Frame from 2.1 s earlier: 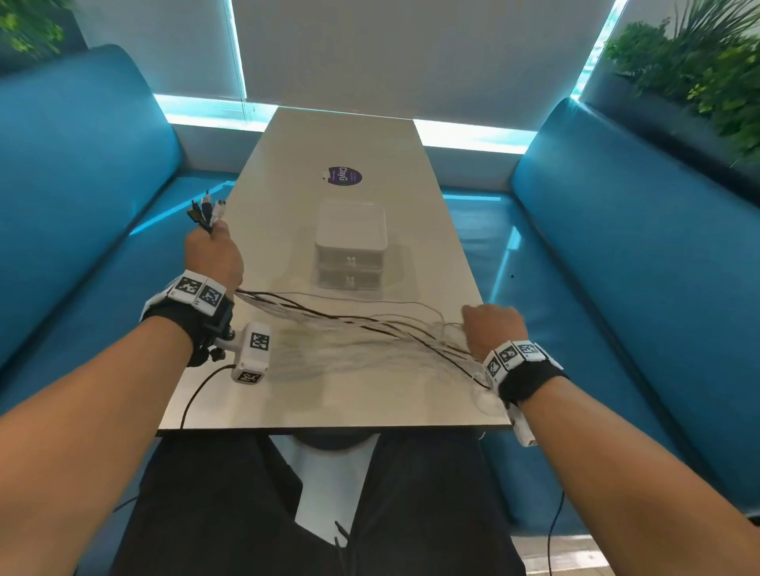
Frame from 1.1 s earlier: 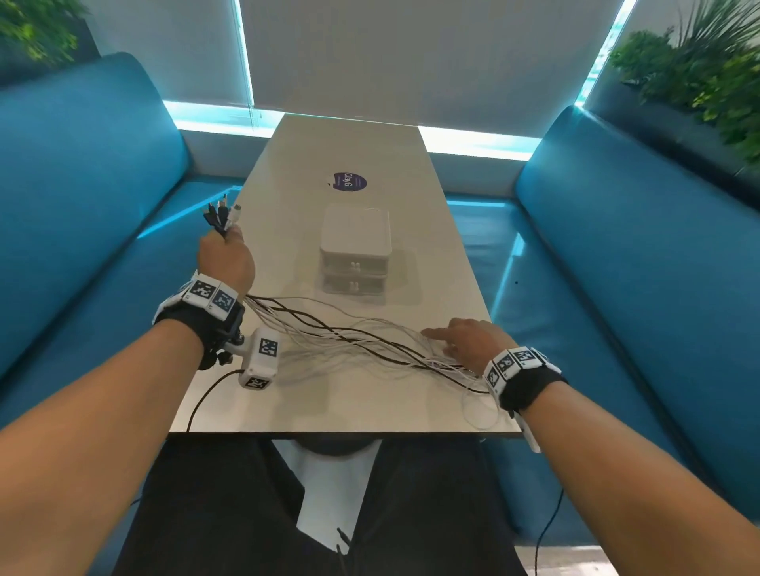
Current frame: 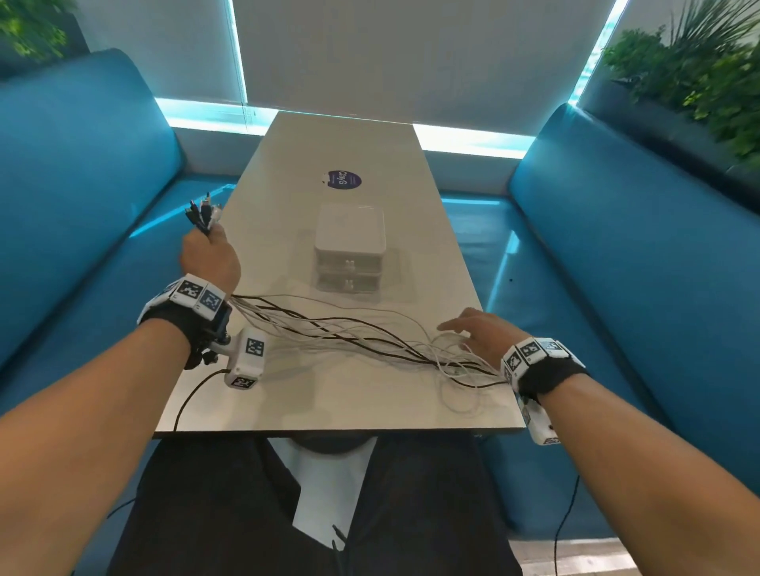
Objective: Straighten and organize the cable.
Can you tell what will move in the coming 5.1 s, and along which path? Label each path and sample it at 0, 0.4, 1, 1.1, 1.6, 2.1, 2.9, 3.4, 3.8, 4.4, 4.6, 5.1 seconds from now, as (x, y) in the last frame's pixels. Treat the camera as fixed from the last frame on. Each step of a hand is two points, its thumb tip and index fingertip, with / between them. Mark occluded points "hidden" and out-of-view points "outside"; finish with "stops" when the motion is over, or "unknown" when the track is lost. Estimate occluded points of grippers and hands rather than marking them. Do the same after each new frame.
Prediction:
bundle of black and white cables: (356, 336) (355, 336) (372, 333) (373, 332) (366, 333) (303, 288) (340, 299) (349, 301) (363, 309) (362, 319) (363, 323) (364, 329)
left hand: (213, 223)/(214, 236) (214, 222)/(215, 235) (226, 210)/(232, 227) (227, 205)/(235, 221) (249, 217)/(259, 229) (226, 169)/(238, 191) (129, 179)/(152, 196) (130, 186)/(149, 199) (166, 191)/(178, 203) (152, 196)/(167, 209) (156, 198)/(170, 212) (162, 197)/(177, 219)
right hand: (463, 341)/(439, 330) (455, 338)/(453, 338) (519, 340)/(520, 322) (519, 341)/(524, 331) (452, 284)/(453, 288) (303, 312)/(324, 322) (473, 355)/(500, 358) (504, 349)/(528, 356) (530, 358)/(532, 370) (540, 369)/(543, 382) (515, 372)/(534, 359) (512, 377)/(506, 370)

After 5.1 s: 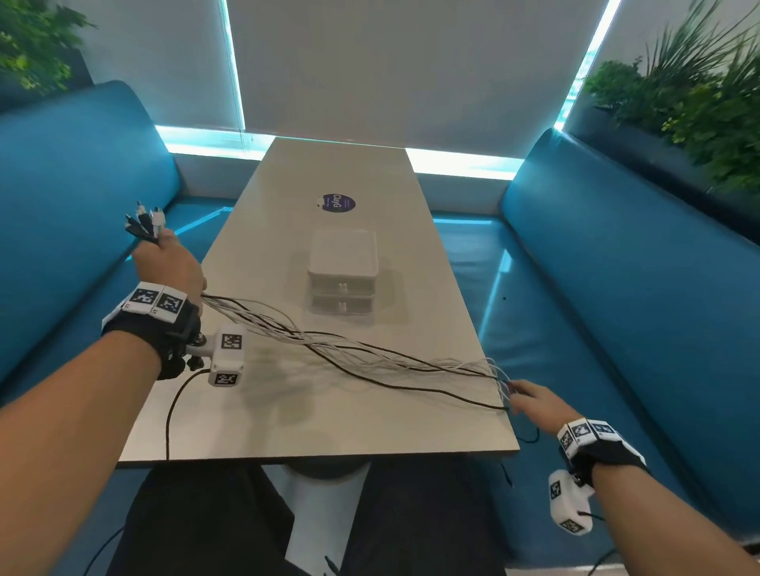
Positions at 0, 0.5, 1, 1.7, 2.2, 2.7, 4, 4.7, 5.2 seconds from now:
bundle of black and white cables: (356, 352) (354, 353) (356, 353) (358, 354) (275, 312) (315, 302) (352, 348) (286, 310) (275, 311)
left hand: (158, 225)/(172, 246) (164, 227)/(174, 246) (163, 229)/(175, 247) (183, 219)/(195, 237) (235, 224)/(249, 244) (163, 203)/(181, 219) (183, 213)/(197, 226) (249, 222)/(260, 244) (222, 239)/(226, 254)
right hand: (505, 398)/(500, 391) (491, 374)/(495, 378) (498, 377)/(506, 389) (511, 355)/(514, 359) (250, 339)/(265, 287) (402, 344)/(419, 358) (486, 401)/(504, 353) (256, 341)/(280, 274) (277, 326)/(297, 331)

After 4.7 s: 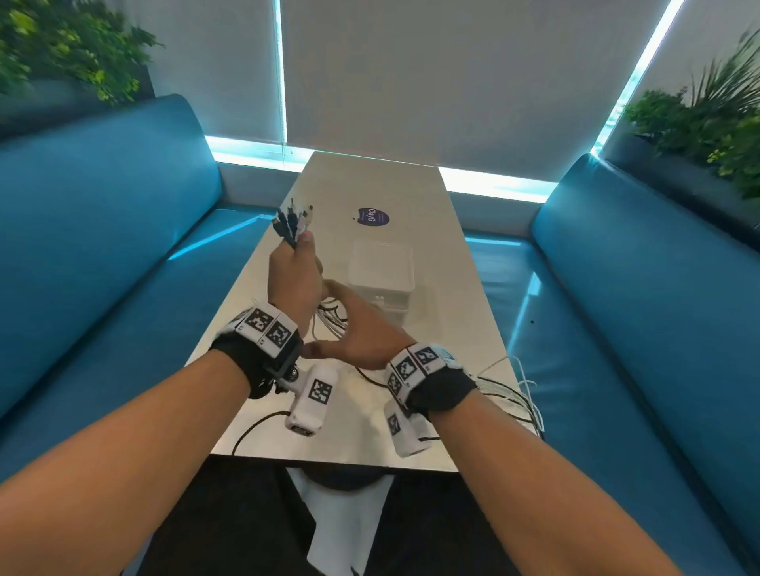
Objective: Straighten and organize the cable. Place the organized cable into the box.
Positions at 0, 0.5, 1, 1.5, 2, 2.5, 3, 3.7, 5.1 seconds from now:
bundle of black and white cables: (331, 318) (319, 319) (343, 359) (365, 331) (365, 335) (367, 322) (348, 314) (337, 336) (358, 337)
left hand: (304, 234)/(313, 254) (276, 248)/(279, 262) (336, 313)/(326, 339) (366, 339)/(353, 350) (376, 345)/(367, 351) (344, 295)/(323, 323) (381, 313)/(353, 346) (346, 273)/(339, 301) (349, 348)/(342, 356)
right hand: (303, 346)/(326, 284) (320, 334)/(338, 340) (370, 354)/(382, 370) (377, 332)/(378, 342) (379, 342)/(383, 356) (391, 351)/(400, 362) (353, 353)/(353, 356) (361, 363)/(380, 367) (388, 349)/(404, 360)

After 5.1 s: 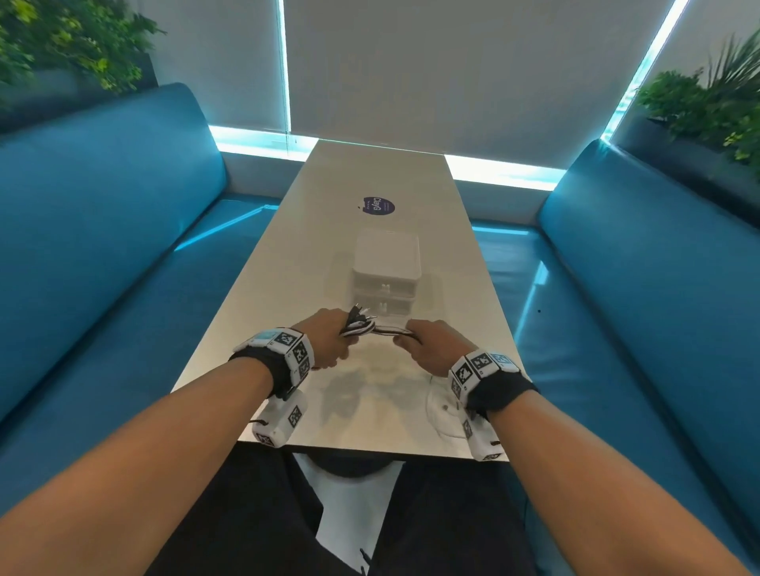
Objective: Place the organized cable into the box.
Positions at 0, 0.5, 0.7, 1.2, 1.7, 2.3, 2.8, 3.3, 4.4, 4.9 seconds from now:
bundle of black and white cables: (365, 324) (360, 307) (351, 294) (358, 325) (348, 302) (332, 299) (373, 322) (380, 348) (373, 333) (354, 310)
left hand: (356, 336)/(349, 343) (366, 309)/(353, 327) (360, 293)/(351, 316) (402, 316)/(382, 331) (362, 271)/(366, 288) (350, 264)/(342, 287) (397, 352)/(373, 337) (362, 371)/(368, 358) (362, 345)/(359, 349) (371, 321)/(347, 325)
right hand: (395, 336)/(411, 347) (399, 334)/(405, 339) (395, 326)/(396, 335) (375, 348)/(369, 349) (358, 335)/(360, 329) (368, 361)/(372, 358) (372, 366)/(380, 364) (389, 386)/(389, 367) (396, 359)/(408, 363) (406, 334)/(409, 345)

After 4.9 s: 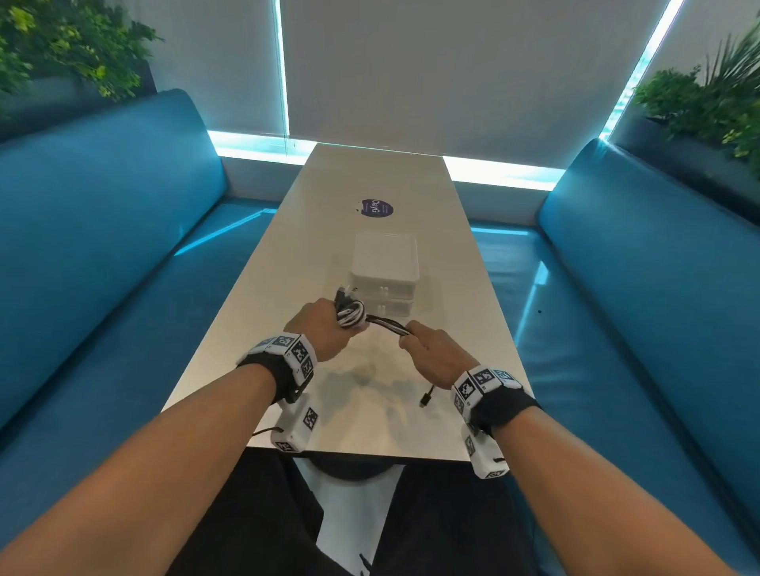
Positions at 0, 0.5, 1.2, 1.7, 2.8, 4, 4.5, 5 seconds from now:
bundle of black and white cables: (351, 314) (351, 315) (340, 311) (343, 304) (357, 313) (367, 324) (380, 338) (388, 379)
left hand: (369, 324)/(345, 328) (386, 313)/(364, 335) (362, 290)/(361, 312) (360, 314)/(358, 318) (360, 330)/(361, 320) (376, 343)/(367, 350) (383, 359)/(379, 347) (375, 376)/(379, 358)
right hand: (404, 337)/(408, 348) (369, 347)/(361, 355) (363, 336)/(371, 321) (362, 340)/(366, 351) (359, 393)/(359, 382) (398, 346)/(393, 358) (404, 357)/(393, 345) (365, 396)/(363, 319)

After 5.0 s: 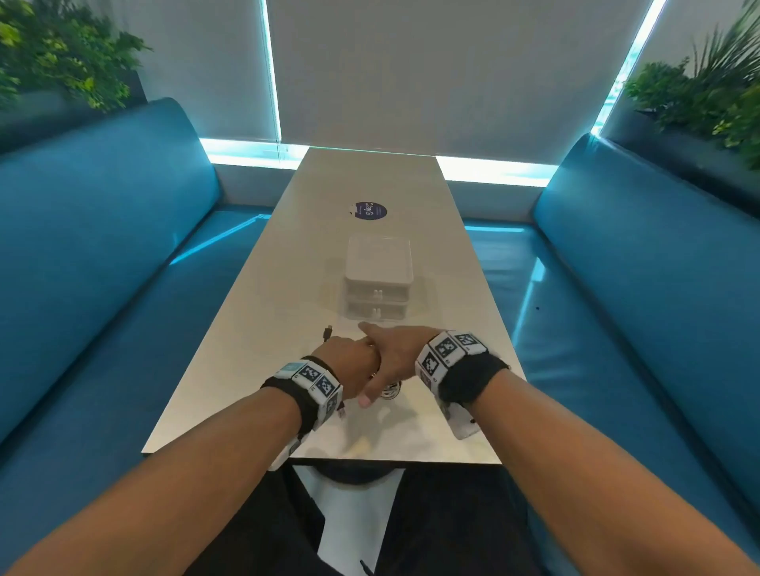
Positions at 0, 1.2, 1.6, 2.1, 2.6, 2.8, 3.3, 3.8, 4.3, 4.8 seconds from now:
bundle of black and white cables: (384, 382) (373, 352) (375, 350) (369, 340) (372, 338) (378, 338) (387, 282) (381, 277) (381, 286) (378, 293)
clear plastic box drawer: (376, 311) (376, 311) (376, 311) (376, 311) (376, 311) (376, 311) (376, 311) (379, 308) (375, 317) (377, 346)
left hand: (371, 380)/(374, 362) (358, 356)/(360, 350) (359, 346)/(368, 326) (351, 332)/(354, 332) (360, 339)/(363, 333) (367, 345)/(370, 331) (365, 325)/(353, 326) (377, 318)/(372, 335) (357, 311)/(335, 336) (356, 349)/(330, 321)
right hand: (360, 401)/(357, 324) (358, 385)/(370, 361) (356, 387)/(363, 355) (365, 348)/(373, 348) (375, 340)/(381, 342) (386, 346)/(391, 344) (391, 300)/(386, 281) (385, 297)/(384, 287) (384, 306)/(379, 291) (384, 311)/(377, 295)

